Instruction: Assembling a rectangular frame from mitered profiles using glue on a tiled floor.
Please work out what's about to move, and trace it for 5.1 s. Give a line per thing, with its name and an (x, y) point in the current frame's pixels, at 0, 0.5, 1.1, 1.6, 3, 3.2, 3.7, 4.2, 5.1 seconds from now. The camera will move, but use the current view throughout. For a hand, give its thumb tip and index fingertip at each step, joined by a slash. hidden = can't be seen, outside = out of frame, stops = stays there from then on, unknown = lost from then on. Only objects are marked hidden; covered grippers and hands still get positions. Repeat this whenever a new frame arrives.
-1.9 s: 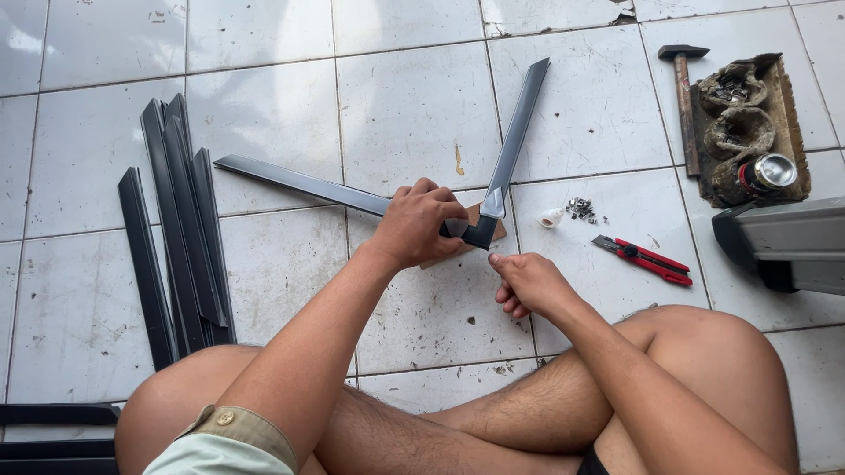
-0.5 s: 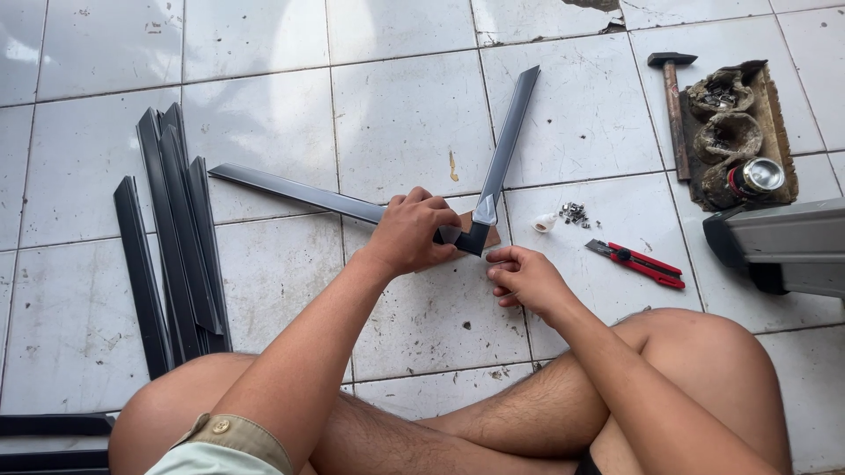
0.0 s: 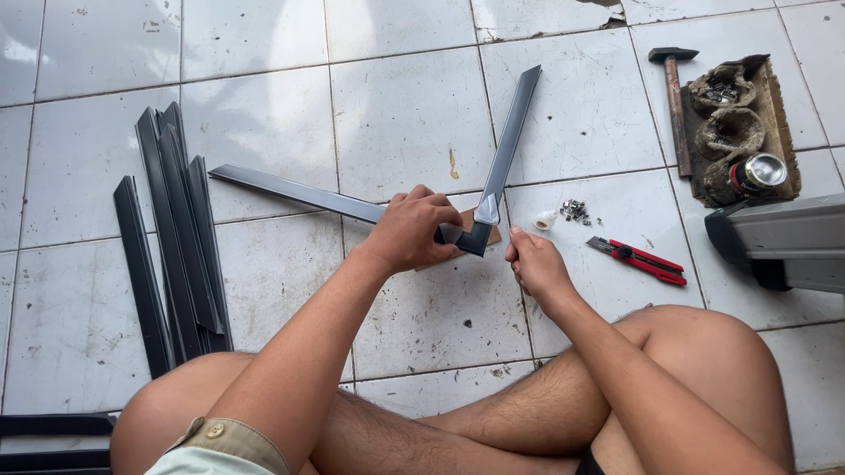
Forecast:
L-shaped dark frame corner: (473, 241) (473, 251) (467, 249) (471, 249) (447, 235) (447, 235) (447, 234) stops
left hand: (454, 252)/(458, 228) (455, 273)/(458, 214) (406, 218)/(394, 237) (420, 238)/(402, 231) (440, 213)/(452, 179) (441, 213)/(451, 181) (441, 213)/(450, 182) (440, 214)/(449, 183) (450, 247)/(455, 182)
right hand: (517, 229)/(508, 258) (508, 222)/(498, 219) (496, 216)/(484, 218) (493, 220)/(482, 219) (477, 249)/(479, 241) (477, 249)/(479, 237) (474, 249)/(476, 239) stops

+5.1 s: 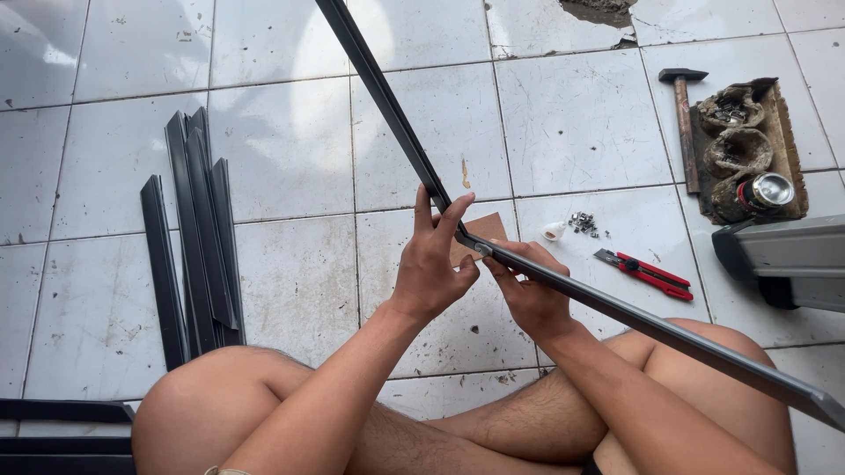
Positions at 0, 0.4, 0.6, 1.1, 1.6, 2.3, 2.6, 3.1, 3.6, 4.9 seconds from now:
L-shaped dark frame corner: (463, 237) (460, 240) (458, 243) (460, 248) (464, 252) (466, 257) (465, 257) (465, 257) (466, 258) (462, 250)
small white glue bottle: (553, 231) (553, 231) (553, 231) (551, 234) (514, 248) (503, 256) (502, 257) (501, 257) (501, 257) (545, 226)
left hand: (465, 257)/(473, 193) (482, 243)/(467, 219) (468, 245)/(466, 226) (464, 251)/(470, 228) (469, 258)/(475, 235) (467, 262)/(477, 241) (467, 262)/(479, 242) (467, 263)/(481, 242) (469, 263)/(481, 243) (465, 256)/(473, 232)
right hand: (484, 257)/(488, 245) (476, 265)/(481, 255) (494, 271)/(484, 252) (548, 239)/(555, 223) (503, 257)/(504, 246) (492, 267)/(490, 254) (492, 268)/(490, 256) (492, 269)/(487, 254) (490, 270)/(486, 257) (541, 232)/(540, 216)

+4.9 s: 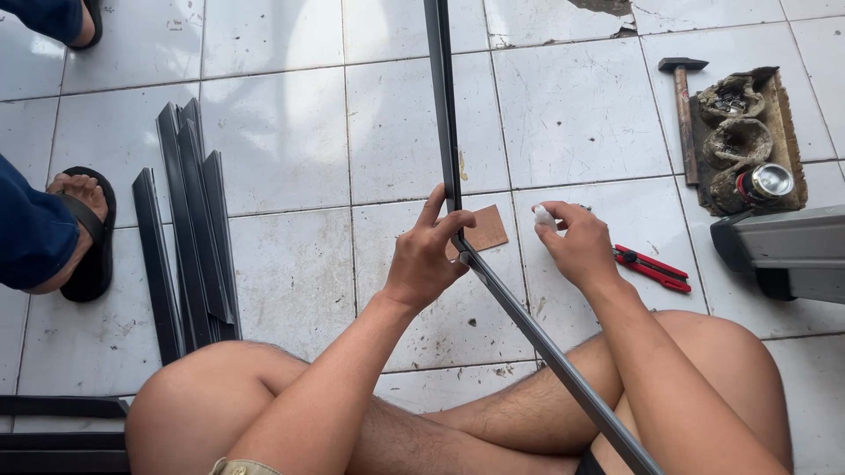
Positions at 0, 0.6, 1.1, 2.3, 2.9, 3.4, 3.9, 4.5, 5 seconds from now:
L-shaped dark frame corner: (461, 244) (456, 240) (451, 233) (476, 266) (487, 267) (487, 267) (471, 253) (465, 213) (477, 220)
left hand: (464, 250)/(472, 225) (465, 244)/(469, 220) (463, 240)/(461, 212) (447, 204)/(441, 210) (452, 208)/(442, 220) (453, 210)/(441, 221) (450, 208)/(440, 207) (426, 190)/(423, 196) (435, 204)/(428, 202)
right hand: (541, 225)/(540, 209) (568, 231)/(572, 197) (480, 271)/(480, 243) (532, 238)/(521, 230) (540, 228)/(529, 224) (542, 228)/(530, 228) (514, 245)/(508, 243) (490, 250)/(487, 234) (481, 255)/(478, 213)

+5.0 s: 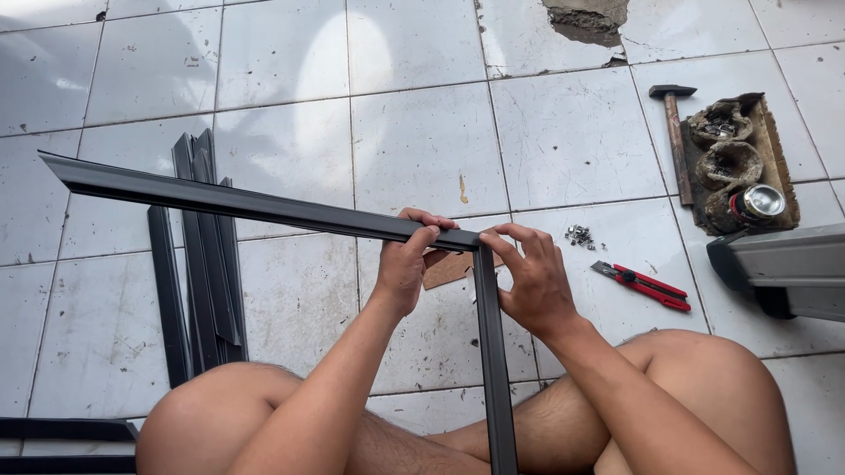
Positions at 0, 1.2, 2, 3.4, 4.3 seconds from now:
L-shaped dark frame corner: (478, 243) (472, 274) (445, 243) (467, 248) (467, 248)
brown rectangular card: (452, 267) (452, 267) (448, 291) (428, 350) (457, 286)
left hand: (438, 228)/(430, 225) (425, 207)/(435, 227) (383, 223)/(394, 230) (423, 247)/(406, 241) (441, 280)/(438, 277)
right hand: (482, 276)/(479, 236) (493, 261)/(491, 266) (463, 335)/(456, 308) (485, 300)/(478, 273) (488, 292)/(476, 273)

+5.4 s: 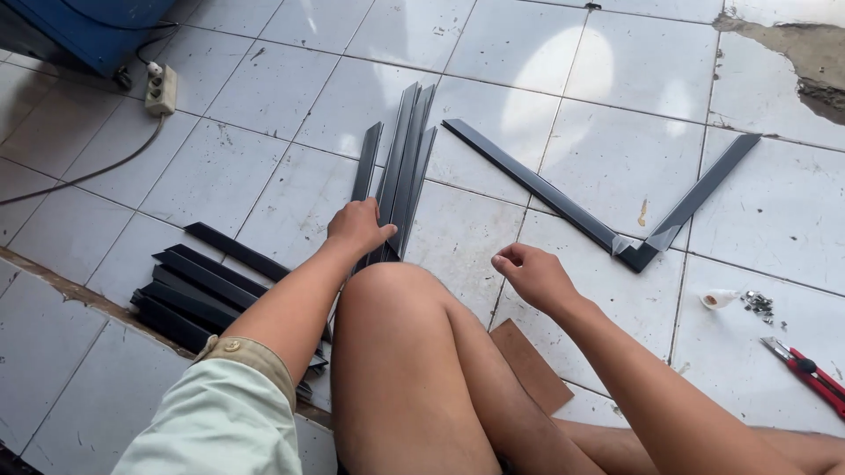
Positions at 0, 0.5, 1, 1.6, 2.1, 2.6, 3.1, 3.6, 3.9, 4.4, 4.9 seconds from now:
long dark mitered profile: hidden hidden (531, 246) (554, 243) (542, 246) (552, 239) stops
short dark mitered profile: hidden hidden hidden hidden hidden (429, 168) (653, 257) (737, 280) (709, 277) (708, 241) (699, 251)
left hand: (387, 230)/(372, 225) (380, 232)/(369, 218) (490, 240)/(475, 220) (439, 214)/(434, 214) (411, 247)/(387, 241) (420, 200)/(397, 207) (583, 257)/(562, 243) (689, 350)/(673, 324) (652, 297)/(666, 254) (668, 291)/(666, 249) (650, 273)/(665, 227)
right hand: (500, 261)/(501, 261) (466, 257)/(468, 260) (624, 270)/(603, 274) (657, 320)/(650, 315) (648, 324)/(648, 317) (653, 327)/(660, 317) (681, 333)/(660, 324) (688, 327)/(664, 332) (687, 322)/(661, 328) (696, 312)/(695, 304) (722, 310)/(713, 298)

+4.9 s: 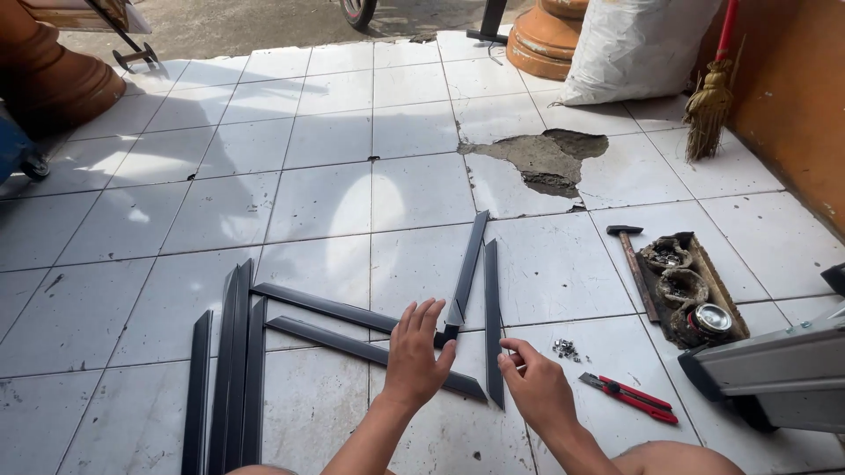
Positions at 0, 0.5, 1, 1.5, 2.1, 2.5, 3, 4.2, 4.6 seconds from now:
bunch of dark mitered profiles: (238, 372) (238, 372) (159, 379) (129, 374) (129, 374) (175, 330) (194, 330) stops
left hand: (448, 345)/(441, 302) (322, 335)/(288, 286) (242, 410)/(187, 397) (156, 416)/(112, 409) outside (219, 381)/(174, 375) (273, 319)/(244, 296) (469, 370)/(469, 363) (464, 393)/(466, 378)
right hand: (505, 359)/(503, 347) (470, 357)/(469, 352) (350, 421)/(352, 418) (373, 415)/(379, 409) (361, 408)/(370, 400) (450, 388)/(461, 383) (502, 388)/(513, 401) (521, 384)/(515, 383) (501, 389)/(500, 371)

